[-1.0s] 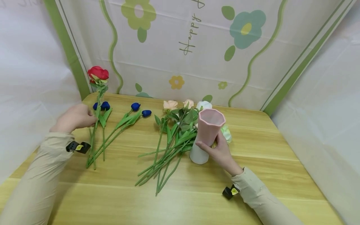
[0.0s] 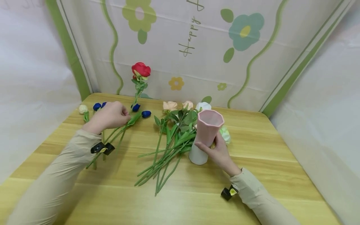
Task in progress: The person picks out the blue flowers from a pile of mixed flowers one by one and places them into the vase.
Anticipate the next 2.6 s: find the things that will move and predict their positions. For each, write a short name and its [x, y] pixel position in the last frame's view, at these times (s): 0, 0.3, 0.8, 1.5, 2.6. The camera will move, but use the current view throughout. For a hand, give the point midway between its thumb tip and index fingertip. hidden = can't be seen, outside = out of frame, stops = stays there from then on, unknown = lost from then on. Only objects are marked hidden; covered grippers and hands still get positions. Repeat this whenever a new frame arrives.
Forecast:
red rose: [136, 101] [150, 105] [166, 114] [171, 117] [172, 122]
left hand: [122, 118] [139, 121] [153, 126] [158, 132] [160, 135]

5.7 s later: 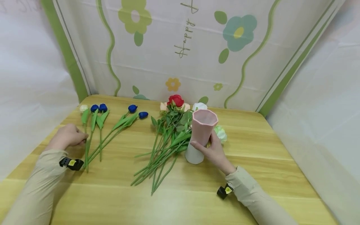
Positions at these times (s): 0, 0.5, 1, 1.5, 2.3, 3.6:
white tulip: [85, 128] [85, 118] [90, 110] [105, 113] [133, 123] [160, 129]
left hand: [83, 141] [87, 129] [92, 121] [106, 125] [131, 137] [158, 138]

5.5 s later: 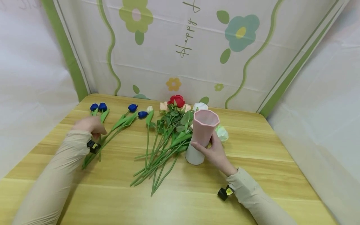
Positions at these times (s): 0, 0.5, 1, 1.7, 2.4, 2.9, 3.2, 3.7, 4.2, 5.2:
blue tulip: [102, 121] [106, 120] [110, 119] [119, 108] [127, 99] [136, 107] [144, 110] [150, 121] [154, 125] [168, 99]
right hand: [198, 135] [197, 135] [198, 135] [215, 121] [218, 127] [189, 143] [173, 147] [167, 136] [171, 136] [184, 112]

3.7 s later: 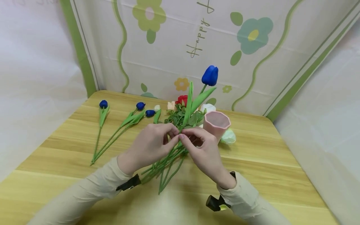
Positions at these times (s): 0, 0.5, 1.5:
blue tulip: [184, 124] [190, 128] [207, 102]
left hand: [179, 140] [182, 144] [155, 116]
right hand: [179, 136] [183, 137] [199, 113]

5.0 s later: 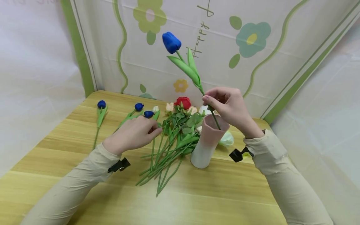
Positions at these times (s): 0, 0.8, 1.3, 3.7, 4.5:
blue tulip: [200, 88] [216, 116] [220, 121] stops
blue tulip: [99, 126] [99, 126] [99, 126] [105, 114] [127, 105]
left hand: [155, 134] [153, 135] [153, 138] [99, 126] [124, 119]
right hand: [204, 99] [215, 116] [213, 126] [227, 124] [233, 125]

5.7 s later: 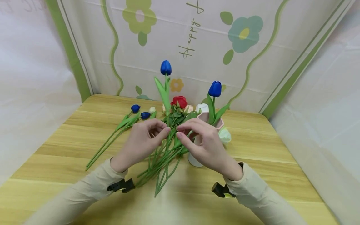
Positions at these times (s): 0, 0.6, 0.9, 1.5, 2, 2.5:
blue tulip: [168, 111] [175, 116] [173, 112] [154, 110] [134, 115] [150, 102]
left hand: [169, 132] [178, 136] [177, 135] [169, 137] [167, 139] [168, 141]
right hand: [177, 135] [175, 132] [173, 127] [163, 121] [150, 120] [163, 109]

